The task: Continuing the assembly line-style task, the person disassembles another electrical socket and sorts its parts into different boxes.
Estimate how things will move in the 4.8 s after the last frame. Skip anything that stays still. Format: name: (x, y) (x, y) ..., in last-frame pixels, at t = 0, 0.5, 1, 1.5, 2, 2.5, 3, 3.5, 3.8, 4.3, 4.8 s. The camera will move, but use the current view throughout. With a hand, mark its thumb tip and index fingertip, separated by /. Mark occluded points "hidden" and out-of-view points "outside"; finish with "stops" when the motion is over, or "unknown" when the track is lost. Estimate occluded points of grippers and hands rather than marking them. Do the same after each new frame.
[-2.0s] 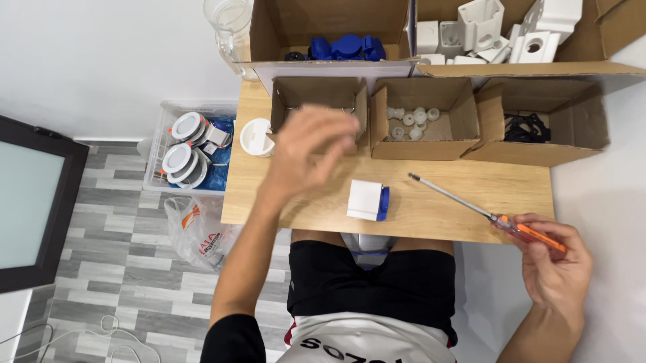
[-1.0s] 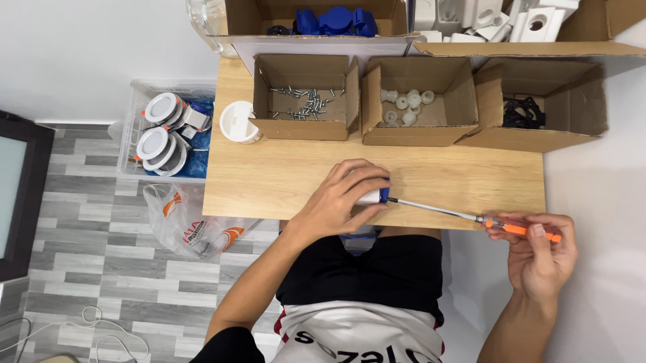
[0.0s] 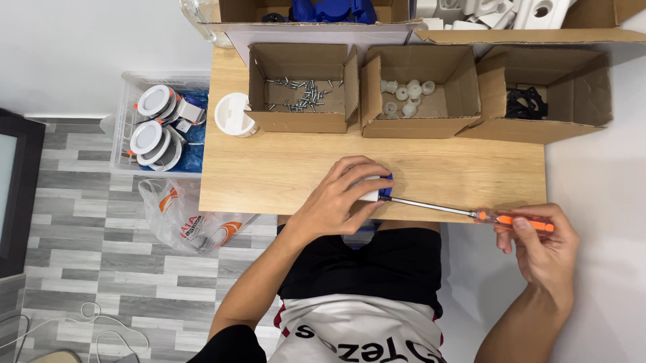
right hand: (519, 220)/(517, 218) (508, 231)/(521, 225) (516, 214)/(500, 213) (504, 229)/(514, 237) (511, 218)/(496, 210) (504, 232)/(515, 225) (509, 215)/(496, 217) (496, 236)/(508, 213) (501, 222)/(499, 215) (500, 226)/(498, 203) (507, 235)/(517, 222)

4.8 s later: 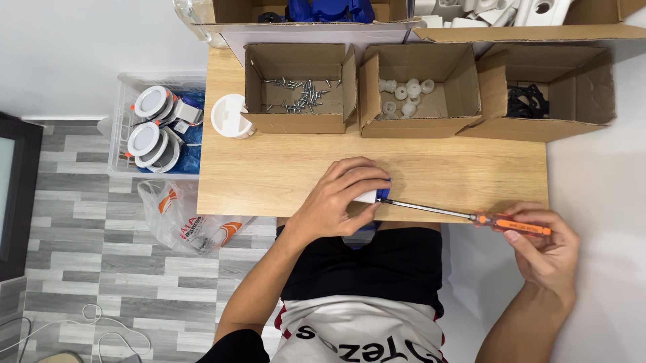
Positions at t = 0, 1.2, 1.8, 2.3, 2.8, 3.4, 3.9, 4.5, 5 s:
orange-handled screwdriver: (468, 216) (469, 221) (465, 222) (473, 225) (492, 220) (475, 213) (479, 213) (468, 218) (464, 220)
left hand: (377, 202)/(388, 186) (377, 203)/(381, 196) (373, 201)/(374, 202) (376, 202)/(377, 201) (356, 168)/(353, 164) (365, 177)/(357, 155) (382, 204)/(379, 173) (378, 205)/(379, 192) (376, 205)/(380, 193)
right hand: (508, 235)/(518, 222) (518, 230)/(510, 225) (508, 229)/(502, 218) (512, 242)/(522, 233) (533, 241)/(540, 234) (519, 231)/(524, 225) (533, 228)/(535, 225) (520, 226)/(520, 223) (519, 216)/(497, 235)

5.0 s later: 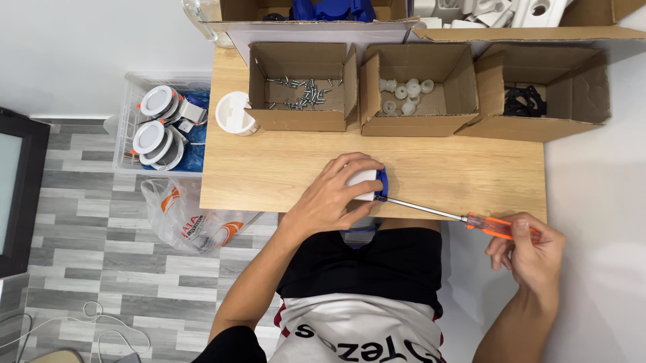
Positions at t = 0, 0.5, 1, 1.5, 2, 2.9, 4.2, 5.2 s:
left hand: (375, 200)/(380, 189) (372, 201)/(379, 190) (374, 201)/(379, 190) (374, 201)/(379, 190) (374, 201)/(379, 190) (374, 202)/(379, 190) (373, 203)/(378, 195) (372, 209)/(375, 202)
right hand: (517, 214)/(495, 233) (503, 219)/(496, 229) (497, 234)/(509, 226) (504, 226)/(495, 219) (489, 240)/(497, 206) (507, 220)/(503, 198) (502, 228)/(518, 219) (508, 220)/(517, 194)

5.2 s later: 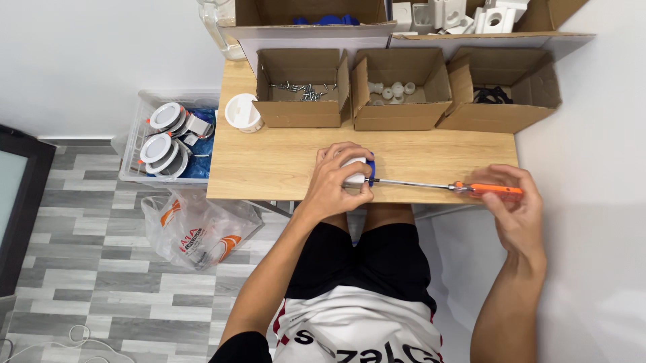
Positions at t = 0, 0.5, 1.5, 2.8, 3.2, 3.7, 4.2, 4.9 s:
orange-handled screwdriver: (450, 187) (444, 186) (450, 197) (427, 166) stops
white socket housing: (353, 170) (353, 169) (352, 165) (354, 150) (354, 150) (351, 162) (330, 154) (329, 151)
blue and black socket insert: (370, 169) (372, 165) (368, 161) (373, 151) (373, 151) (370, 156) (372, 164) (383, 170)
left hand: (365, 187)/(368, 179) (368, 183)/(368, 178) (367, 178)/(367, 176) (307, 71)/(313, 64) (341, 135)/(341, 126) (363, 172)/(361, 149) (346, 164)/(342, 143) (380, 154)/(385, 151)
right hand: (485, 192)/(491, 170) (473, 198)/(494, 201) (480, 210)/(497, 212) (457, 175)/(464, 167) (449, 170)/(458, 161) (363, 184)/(366, 141) (367, 182)/(374, 146) (371, 185)/(393, 150)

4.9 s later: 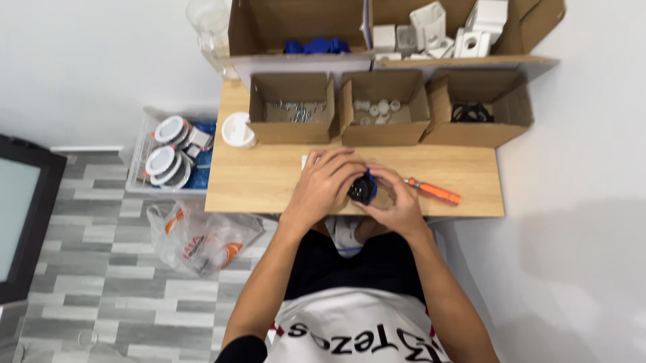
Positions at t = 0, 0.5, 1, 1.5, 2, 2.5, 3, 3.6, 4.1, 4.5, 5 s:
orange-handled screwdriver: (406, 180) (406, 180) (406, 180) (406, 180) (403, 182) (430, 215) (395, 242) (400, 239) (396, 253) (392, 249) (395, 245)
blue and black socket insert: (363, 188) (373, 184) (379, 186) (378, 183) (358, 173) (356, 171) (360, 166) stops
thin black gasket: (364, 186) (397, 143) hidden hidden hidden hidden hidden hidden hidden hidden hidden
left hand: (360, 172)/(365, 170) (374, 146)/(375, 143) (437, 118)/(431, 118) (391, 201)/(369, 166) (348, 184)/(361, 160) (345, 164)/(366, 159) (351, 153)/(367, 156) (355, 154)/(368, 157) (360, 156)/(371, 158) (359, 156)/(366, 159) (357, 157)/(364, 161)
right hand: (354, 200)/(373, 169) (361, 202)/(386, 172) (363, 196)/(387, 171) (369, 204)/(401, 187) (405, 187)/(410, 173) (425, 236)/(430, 202) (398, 255)/(396, 231) (398, 249)/(397, 225) (396, 258)/(393, 231) (394, 256)/(391, 228) (389, 250)/(390, 224)

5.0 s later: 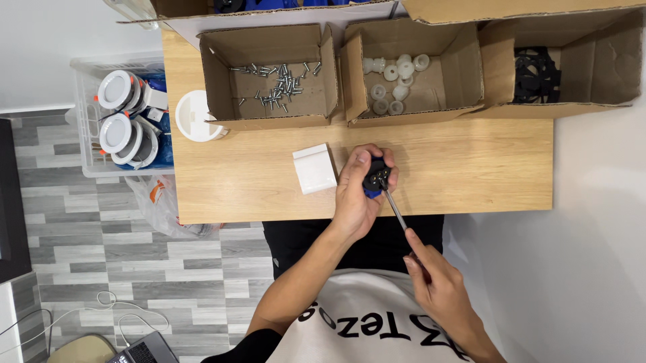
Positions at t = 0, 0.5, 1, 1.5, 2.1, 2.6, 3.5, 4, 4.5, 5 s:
orange-handled screwdriver: (413, 247) (405, 248) (399, 247) (400, 246) (394, 252) (396, 259) (465, 207) (434, 192) (415, 185) (413, 191)
blue and black socket insert: (376, 177) (377, 179) (370, 178) (372, 178) (373, 178) (372, 177) (375, 179) (377, 201) (376, 179) (369, 183)
left hand: (368, 155)/(377, 159) (369, 153)/(378, 160) (365, 153)/(372, 160) (366, 152)/(373, 159) (368, 153)/(375, 160) (365, 152)/(373, 159) (358, 177)/(379, 157) (380, 222)/(369, 174) (356, 174)/(390, 154) (345, 167)/(384, 154)
right hand: (409, 261)/(410, 233) (408, 272)/(407, 233) (399, 272)/(397, 231) (398, 271)/(401, 237) (402, 277)/(396, 236) (405, 274)/(392, 235) (467, 233)/(473, 218) (441, 204)/(444, 196) (424, 197)/(423, 188) (405, 207)/(414, 182)

